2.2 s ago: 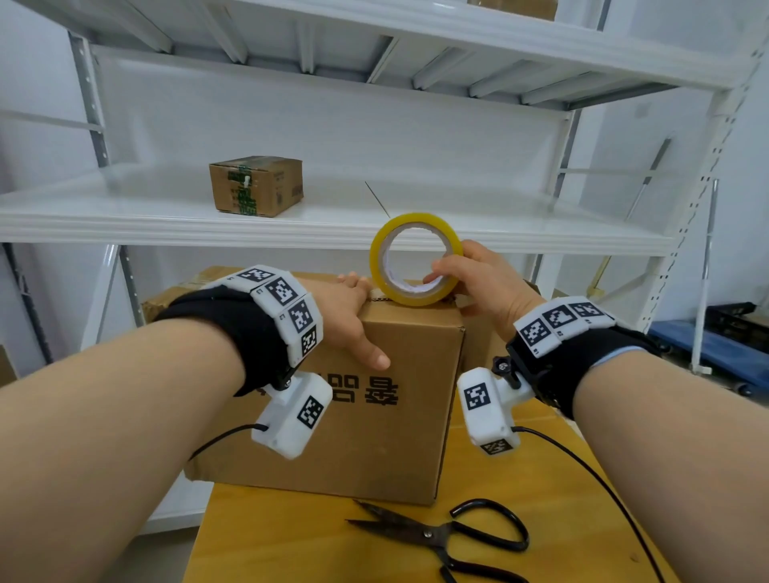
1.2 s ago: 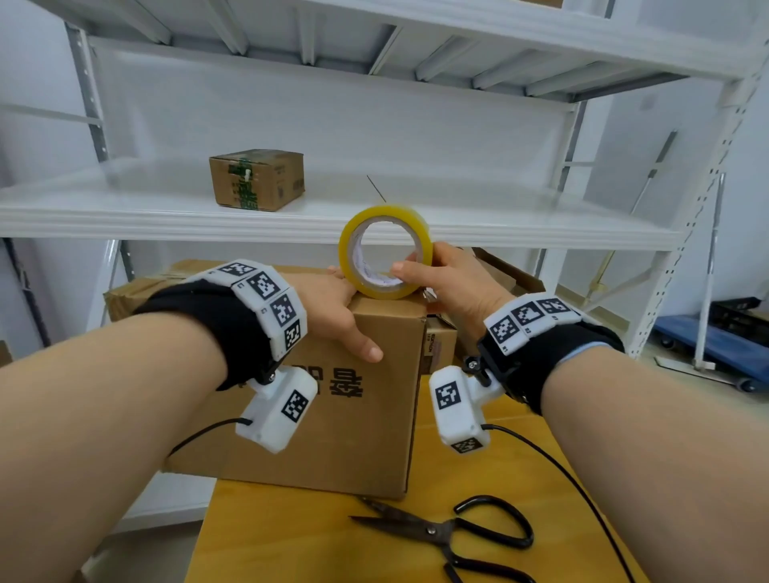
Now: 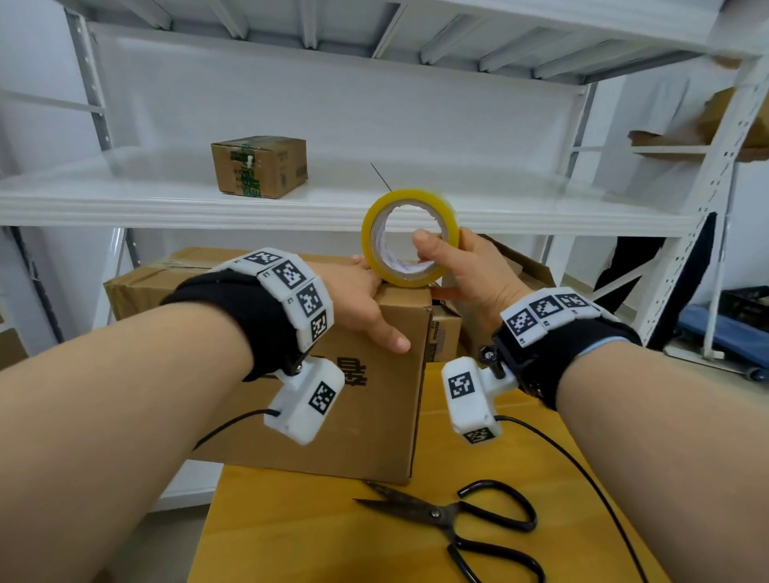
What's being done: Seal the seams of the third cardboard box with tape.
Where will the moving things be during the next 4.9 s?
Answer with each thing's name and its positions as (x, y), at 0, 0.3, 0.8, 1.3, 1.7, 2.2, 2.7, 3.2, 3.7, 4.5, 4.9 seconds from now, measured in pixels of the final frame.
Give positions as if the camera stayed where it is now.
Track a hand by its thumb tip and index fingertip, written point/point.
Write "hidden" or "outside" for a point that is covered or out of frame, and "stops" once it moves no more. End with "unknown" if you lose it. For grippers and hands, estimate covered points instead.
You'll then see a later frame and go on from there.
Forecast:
yellowish roll of packing tape: (410, 238) (429, 232) (455, 238) (440, 234) (467, 238) (465, 242) (471, 245) (496, 266) (488, 281) (477, 321) (460, 325)
left hand: (418, 347)/(402, 279) (413, 350)/(390, 267) (452, 342)/(412, 268) (450, 340)/(418, 271) (446, 343)/(421, 259) (455, 337)/(416, 261) (455, 340)/(414, 256) (454, 342)/(419, 258) (460, 342)/(427, 261) (459, 346)/(433, 257) (430, 340)/(422, 256)
right hand: (412, 229)/(419, 237) (437, 214)/(446, 230) (456, 229)/(468, 232) (448, 220)/(448, 232) (474, 224)/(473, 234) (474, 229)/(475, 233) (482, 244)/(483, 242) (506, 269)/(503, 262) (493, 294)/(492, 283) (468, 298)/(464, 285) (457, 279)/(443, 299)

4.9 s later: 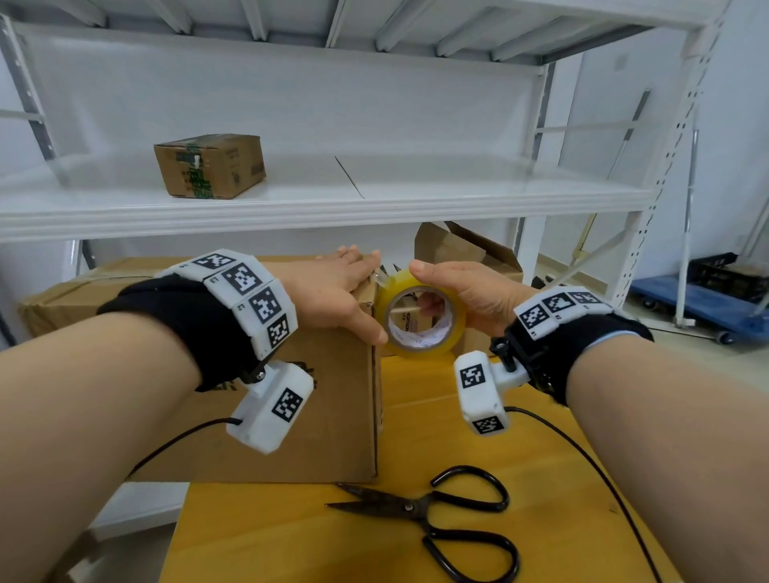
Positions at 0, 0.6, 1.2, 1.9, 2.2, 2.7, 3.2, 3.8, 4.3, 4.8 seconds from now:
large cardboard box with printed Chinese text: (226, 367) (247, 358) stops
yellowish roll of packing tape: (419, 315) (367, 334) (367, 336) (357, 339) (357, 342) (361, 360) (360, 377) (360, 375) (357, 377) (352, 390)
left hand: (387, 333)/(377, 248) (299, 351)/(344, 260) (349, 299)/(324, 258) (321, 244)/(308, 291) (332, 278)/(302, 252) (331, 280)/(306, 249) (332, 292)/(308, 248) (335, 274)/(306, 263) (334, 291)/(307, 252) (336, 310)/(311, 265)
right hand: (411, 268)/(403, 290) (355, 282)/(349, 306) (346, 284)/(343, 307) (343, 282)/(331, 323) (343, 289)/(330, 322) (333, 304)/(338, 331) (325, 315)/(335, 333) (326, 311)/(335, 336) (331, 315)/(335, 348) (319, 325)/(339, 362)

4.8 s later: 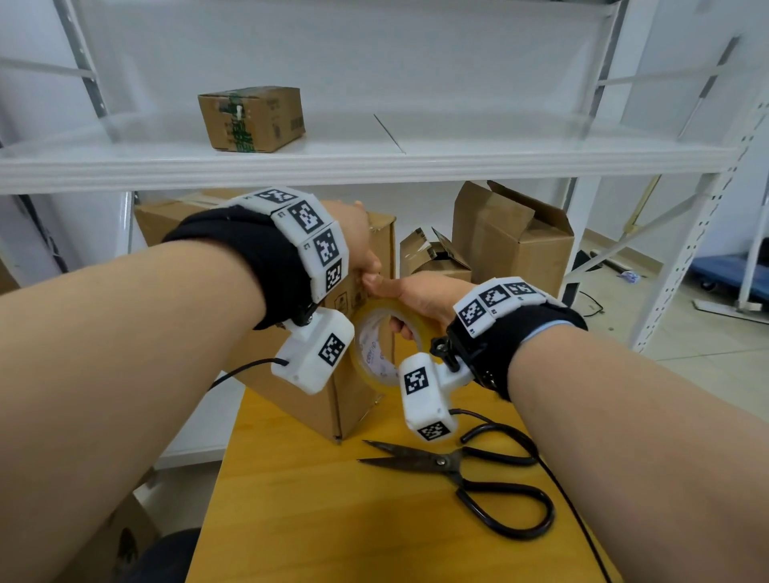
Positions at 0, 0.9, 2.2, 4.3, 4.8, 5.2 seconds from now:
yellowish roll of packing tape: (390, 344) (396, 358) (390, 353) (401, 359) (401, 359) (408, 356)
black scissors: (445, 463) (445, 463) (445, 463) hidden (531, 322) (504, 300)
left hand: (376, 263)/(352, 217) (369, 276)/(347, 223) (371, 237)/(353, 213) (381, 197)/(365, 140) (418, 263)/(391, 296) unknown
right hand: (359, 277)/(378, 316) (360, 288)/(378, 339) (357, 280)/(377, 314) unknown

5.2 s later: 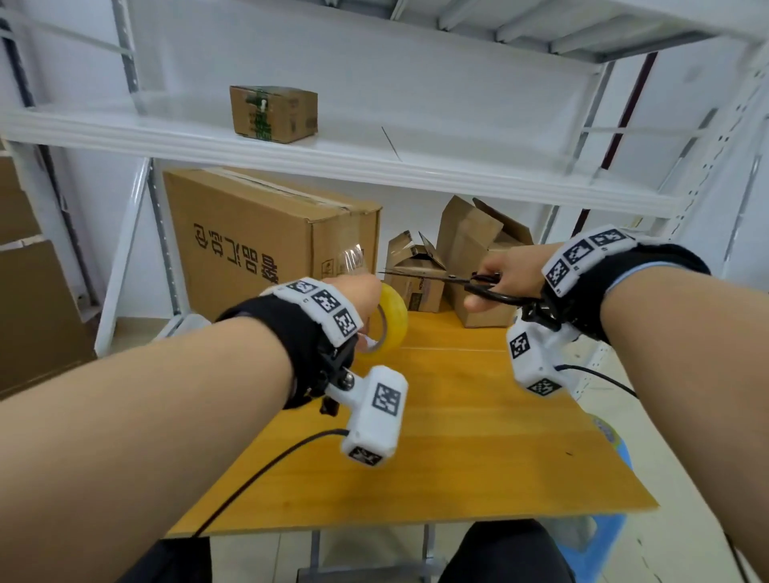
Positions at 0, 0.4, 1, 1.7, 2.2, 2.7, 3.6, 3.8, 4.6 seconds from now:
large cardboard box with printed Chinese text: (274, 258) (274, 258) (274, 258) (274, 258) (274, 258) (274, 258) (274, 258) (274, 258) (286, 269)
yellowish roll of packing tape: (376, 317) (382, 316) (386, 313) (387, 315) (395, 346) (422, 348) (463, 323) (453, 324) (426, 338)
black scissors: (457, 279) (426, 272) (414, 264) (420, 267) (441, 305) (450, 371) (423, 327) stops
right hand: (458, 305)/(484, 295) (437, 298)/(452, 288) (443, 290)/(447, 284) (443, 296)/(453, 286) (444, 333)/(462, 323) (463, 351)/(468, 348) (458, 302)/(464, 300) (442, 304)/(444, 299) (392, 247)/(378, 278)

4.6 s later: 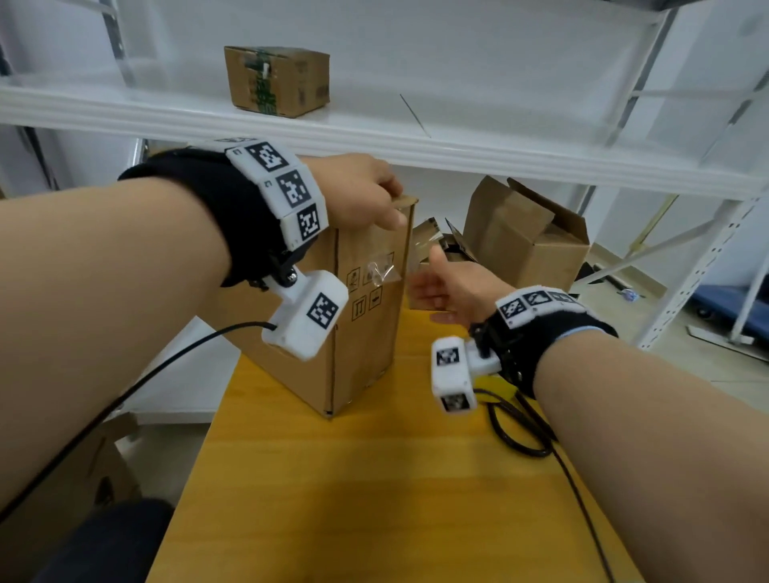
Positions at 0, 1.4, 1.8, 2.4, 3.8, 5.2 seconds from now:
left hand: (407, 216)/(400, 187) (389, 249)/(391, 202) (382, 271)/(387, 200) (376, 272)/(385, 197) (365, 237)/(393, 214) (419, 103)/(400, 168)
right hand: (425, 247)/(407, 284) (367, 292)/(366, 297) (371, 311)/(368, 314) (379, 275)/(380, 283) (369, 247)/(379, 299) (375, 221)/(376, 284)

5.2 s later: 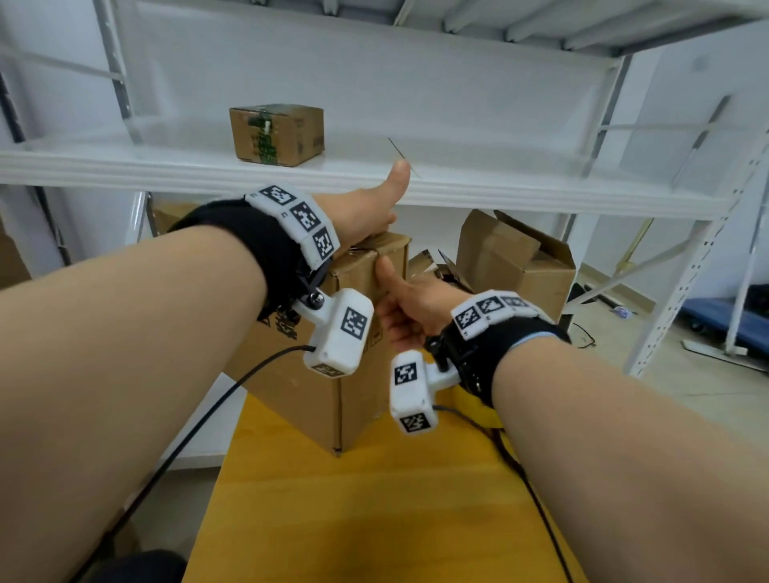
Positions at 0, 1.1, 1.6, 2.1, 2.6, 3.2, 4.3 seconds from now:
large cardboard box with printed Chinese text: (300, 319) (275, 316) (257, 329) (246, 285) (308, 221) (297, 192) (306, 310)
left hand: (412, 159)/(396, 212) (212, 193)/(212, 201) unknown
right hand: (377, 261)/(379, 318) (291, 219)/(329, 211) (337, 217)/(363, 259) (368, 179)/(383, 242) (494, 128)/(509, 149) (492, 248)/(521, 169) (421, 366)/(429, 362)

